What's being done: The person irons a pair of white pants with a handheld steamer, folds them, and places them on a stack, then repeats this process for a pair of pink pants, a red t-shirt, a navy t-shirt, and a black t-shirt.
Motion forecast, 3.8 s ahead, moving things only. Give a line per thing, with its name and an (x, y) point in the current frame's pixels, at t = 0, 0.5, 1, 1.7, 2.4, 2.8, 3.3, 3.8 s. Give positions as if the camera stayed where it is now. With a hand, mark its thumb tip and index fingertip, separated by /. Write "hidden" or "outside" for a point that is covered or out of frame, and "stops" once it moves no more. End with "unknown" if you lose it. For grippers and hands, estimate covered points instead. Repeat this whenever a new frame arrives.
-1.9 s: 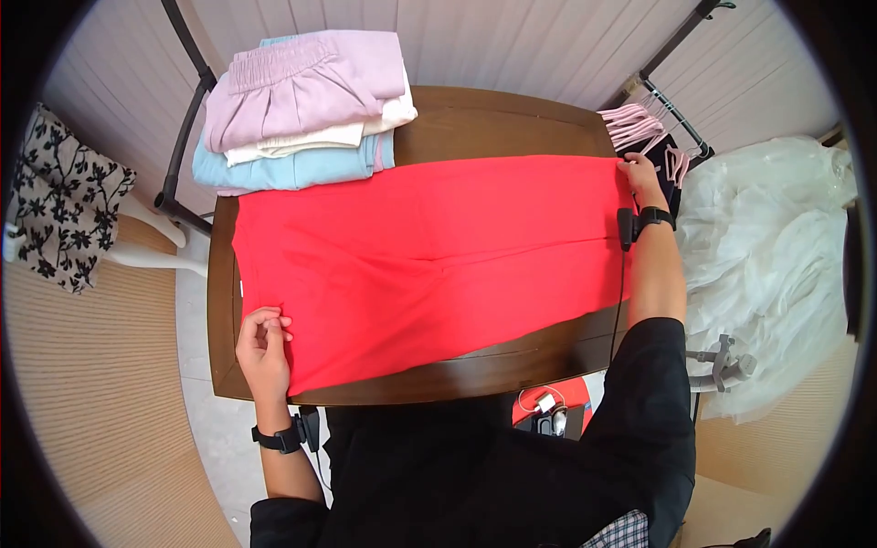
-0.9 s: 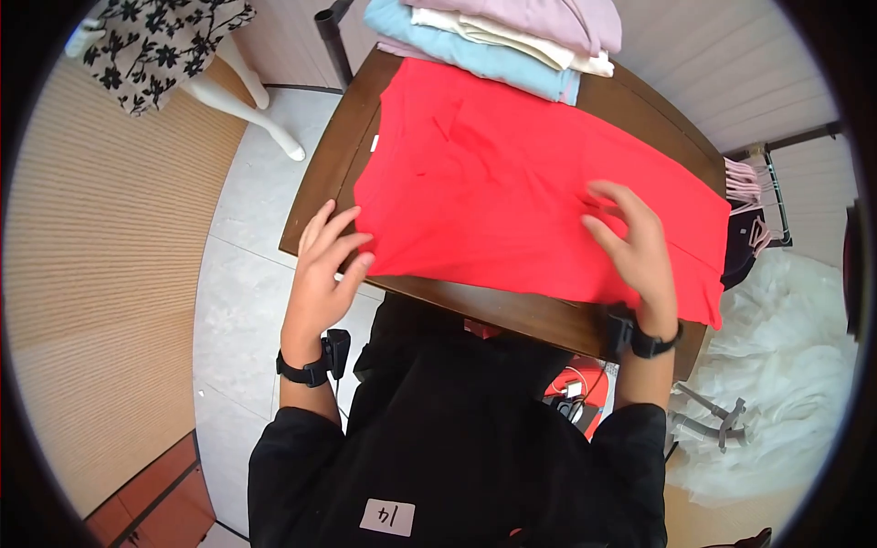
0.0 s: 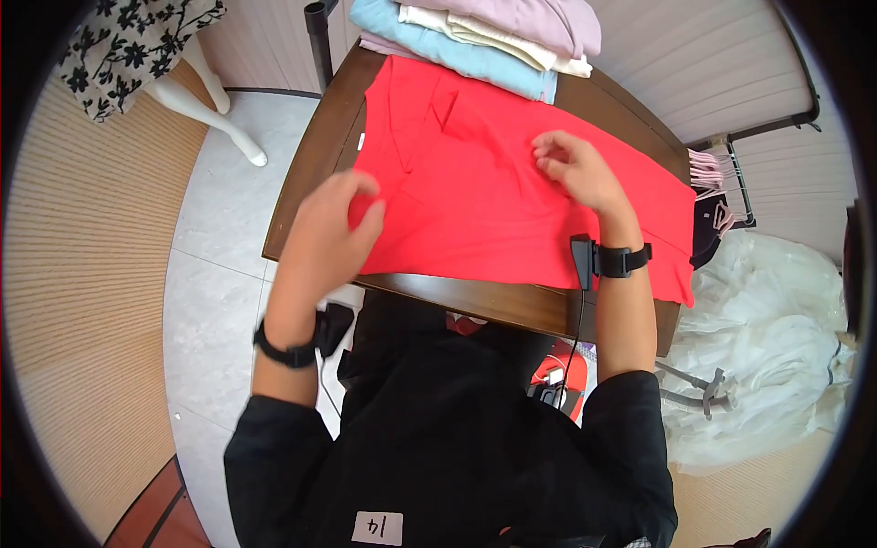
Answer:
red t-shirt: (518, 189) (538, 196) (559, 201) (562, 207) stops
left hand: (372, 200)/(365, 184) (478, 101)/(464, 113) (445, 143)/(448, 116) (434, 139)/(435, 115) (432, 140)/(434, 117) (434, 140)/(437, 117) (431, 140)/(435, 119) (444, 145)/(447, 117)
right hand: (541, 163)/(534, 145) (555, 185)/(563, 175) (677, 283)/(691, 268) (693, 266)/(697, 257) (698, 264)/(700, 256) (694, 279)/(693, 276) (689, 290)/(688, 285) (696, 291)/(700, 286)

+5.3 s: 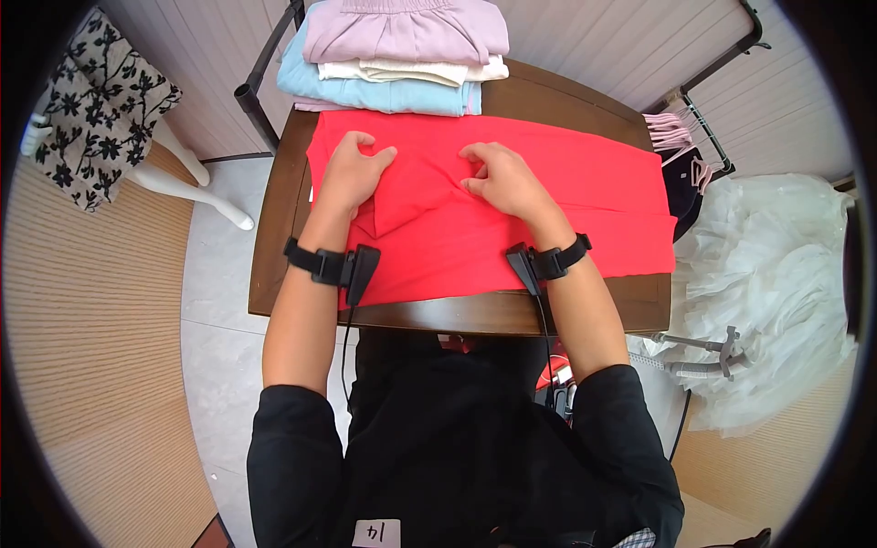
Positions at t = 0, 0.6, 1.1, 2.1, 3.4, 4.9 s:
red t-shirt: (480, 210) (477, 214) (482, 212) (485, 205) (500, 205) (532, 229)
left hand: (389, 156)/(379, 146) (427, 183)/(444, 137) (420, 187)/(436, 134) (373, 264)/(382, 254) (366, 196)/(352, 199) (365, 285)/(351, 259)
right hand: (467, 182)/(467, 155) (492, 186)/(464, 153) (480, 170)/(449, 165) (511, 268)/(497, 257) (510, 294)/(505, 280) (656, 288)/(663, 292)

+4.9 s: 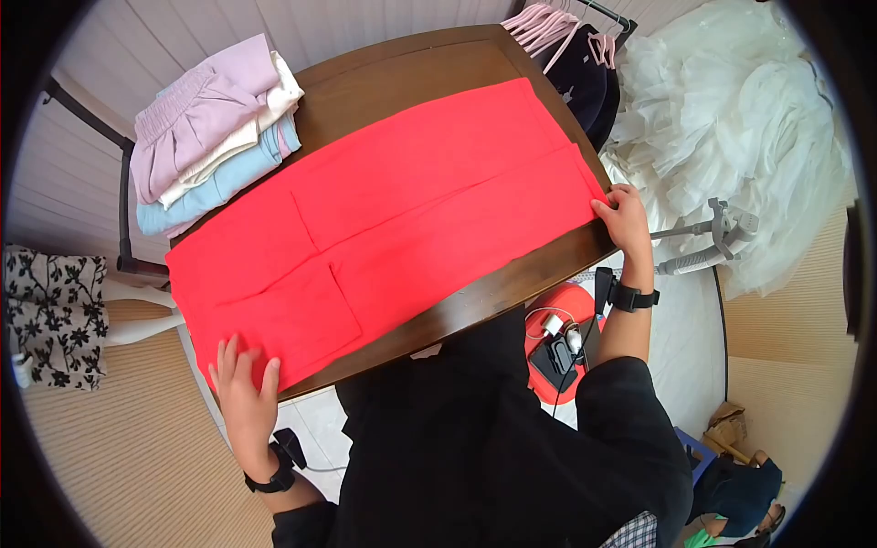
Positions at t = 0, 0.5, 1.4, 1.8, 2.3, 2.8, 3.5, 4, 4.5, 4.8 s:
red t-shirt: (391, 233) (392, 227) (386, 227) (381, 225) (387, 231) (374, 232) (356, 242) (375, 234) stops
left hand: (270, 368)/(250, 351) (333, 327)/(311, 297) (292, 330)/(273, 308) (302, 327)/(280, 298) (305, 326)/(281, 299) (301, 326)/(278, 299) (348, 316)/(326, 278) (385, 317)/(363, 278) (343, 325)/(330, 296) (363, 343)/(358, 316)
right hand: (595, 203)/(607, 202) (551, 120)/(557, 110) (534, 104)/(533, 84) (565, 157)/(569, 135) (528, 80)/(538, 75) (516, 75)/(526, 66) (589, 200)/(599, 173) (573, 156)/(582, 136) (567, 153)/(563, 136) (559, 143)/(549, 125)

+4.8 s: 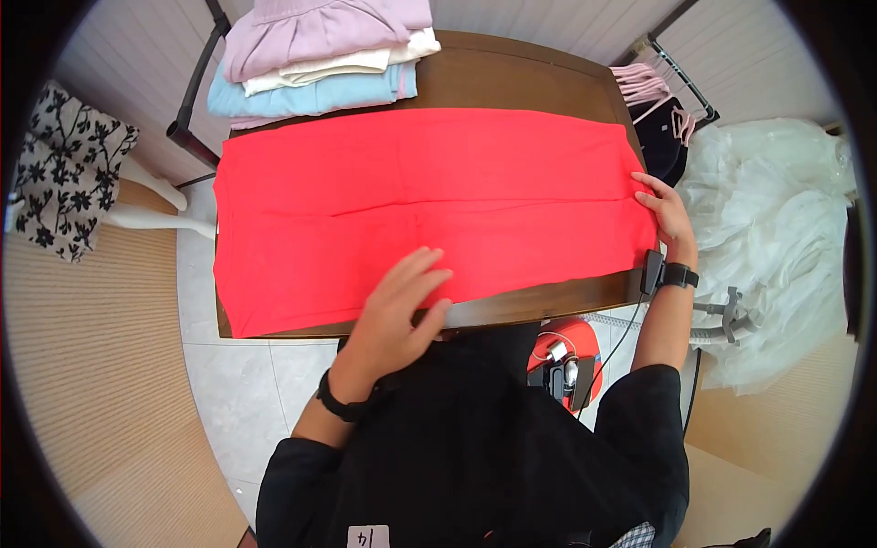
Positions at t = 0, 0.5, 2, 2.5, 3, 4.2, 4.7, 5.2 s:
red t-shirt: (445, 205) (380, 217) (362, 215) (361, 212) (381, 215) (386, 232) (341, 252) (273, 256)
left hand: (439, 302)/(445, 274) (443, 291)/(440, 256) (467, 292)/(468, 279) (429, 299)/(432, 276) (465, 331)/(469, 275) (566, 341)/(571, 305) (463, 369)/(467, 325) (245, 336)/(243, 328)
right hand: (637, 193)/(632, 174) (454, 238)/(447, 196) (454, 120)/(450, 110) (459, 112)/(456, 93) (538, 264)/(543, 221) (560, 202)/(559, 171) (503, 116)/(490, 88) (299, 211)/(295, 175)

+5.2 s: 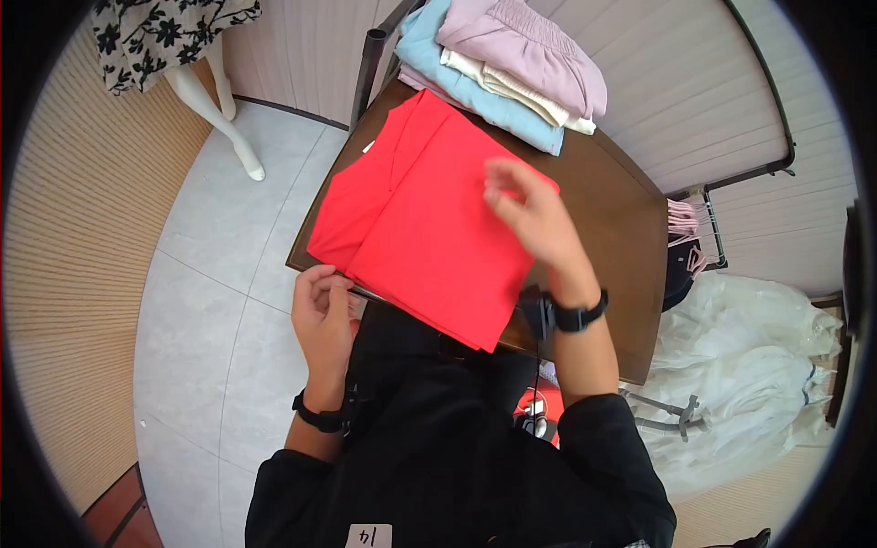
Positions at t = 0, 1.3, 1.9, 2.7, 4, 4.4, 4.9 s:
red t-shirt: (432, 219) (500, 258) (588, 252) (599, 240) (623, 184) (619, 190) (622, 192)
left hand: (338, 279)/(335, 269) (521, 341)/(539, 293) (572, 260)/(580, 237) (582, 210)/(589, 196) (595, 211)/(601, 196) (591, 227)/(596, 217) (591, 222)/(595, 217)
right hand: (487, 198)/(489, 165) (555, 347)/(568, 317) (637, 271)/(637, 260) (649, 276)/(656, 262) (601, 222)/(623, 205) (647, 251)/(647, 247) (652, 258)/(654, 252)

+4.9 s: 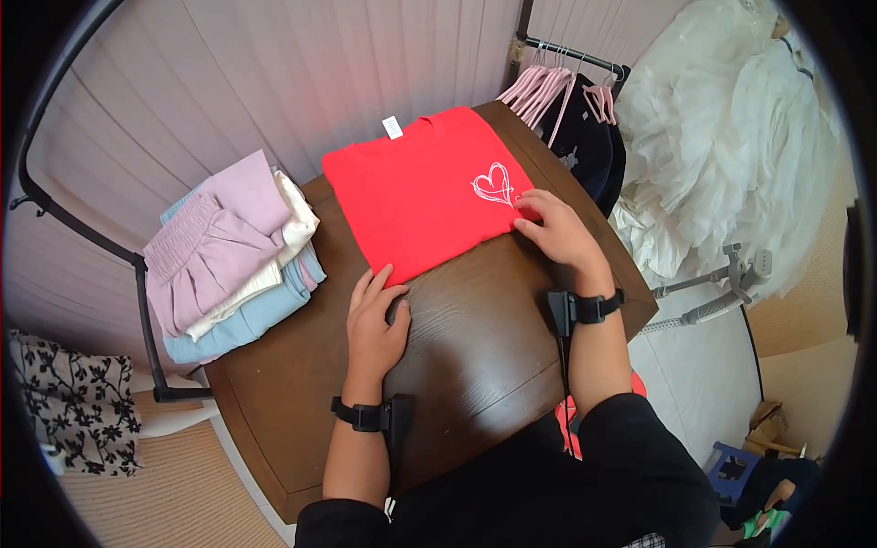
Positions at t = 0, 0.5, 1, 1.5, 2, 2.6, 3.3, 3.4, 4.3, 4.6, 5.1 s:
navy t-shirt: (606, 153) (606, 153) (606, 153) (606, 153) (608, 143) (595, 130) (605, 262) (568, 277) (539, 295) (539, 300) (534, 320)
pink hanger: (606, 100) (606, 100) (606, 100) (606, 100) (606, 102) (608, 90) (598, 128) (511, 195) (490, 250) (515, 241) (635, 245)
left hand: (403, 304)/(403, 290) (403, 301)/(404, 287) (522, 266)/(529, 267) (543, 273)/(529, 294) (546, 278)/(538, 293) (548, 276)/(538, 292) (470, 272)/(496, 269) (409, 319)/(445, 275) (501, 396)/(483, 333) (510, 397)/(493, 370) (487, 405)/(479, 399)
right hand: (521, 221)/(520, 206) (531, 224)/(537, 215) (536, 200)/(535, 208) (610, 141)/(609, 141) (598, 149)/(600, 150) (611, 130)/(599, 129) (527, 403)/(544, 396) (486, 426)/(500, 418) (507, 325)/(505, 326) (490, 313)/(494, 324) (651, 226)/(653, 258)

